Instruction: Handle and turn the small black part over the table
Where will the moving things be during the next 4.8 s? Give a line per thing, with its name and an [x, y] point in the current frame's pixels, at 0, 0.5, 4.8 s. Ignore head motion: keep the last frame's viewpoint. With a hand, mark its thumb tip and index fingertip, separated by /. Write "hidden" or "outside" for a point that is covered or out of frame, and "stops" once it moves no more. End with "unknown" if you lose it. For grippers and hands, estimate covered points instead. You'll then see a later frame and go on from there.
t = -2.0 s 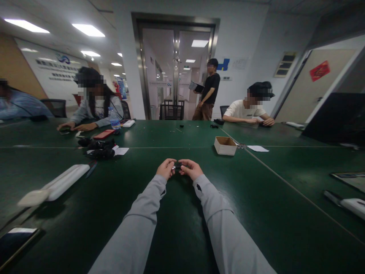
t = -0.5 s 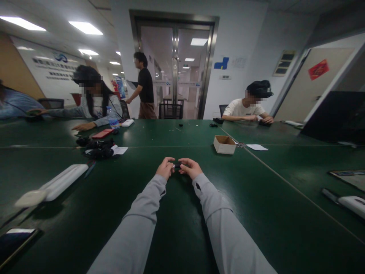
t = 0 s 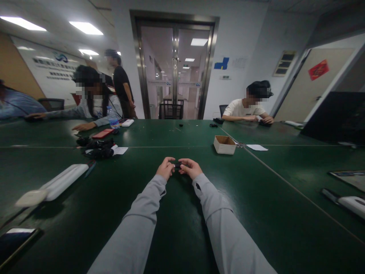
right hand: [180, 166]/[179, 161] [180, 167]/[180, 161] [249, 186]/[247, 171]

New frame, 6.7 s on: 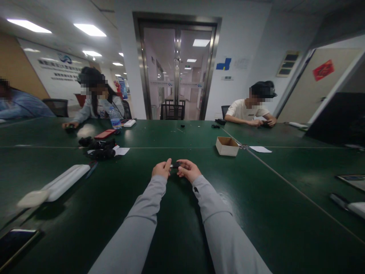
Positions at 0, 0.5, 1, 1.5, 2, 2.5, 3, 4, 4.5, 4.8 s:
right hand: [178, 168]/[178, 161] [175, 172]/[176, 163] [180, 162]/[181, 167] [181, 160]/[184, 167] [181, 161]/[183, 167] [180, 162]/[182, 166] [180, 162]/[182, 166] [179, 163]/[181, 165] stops

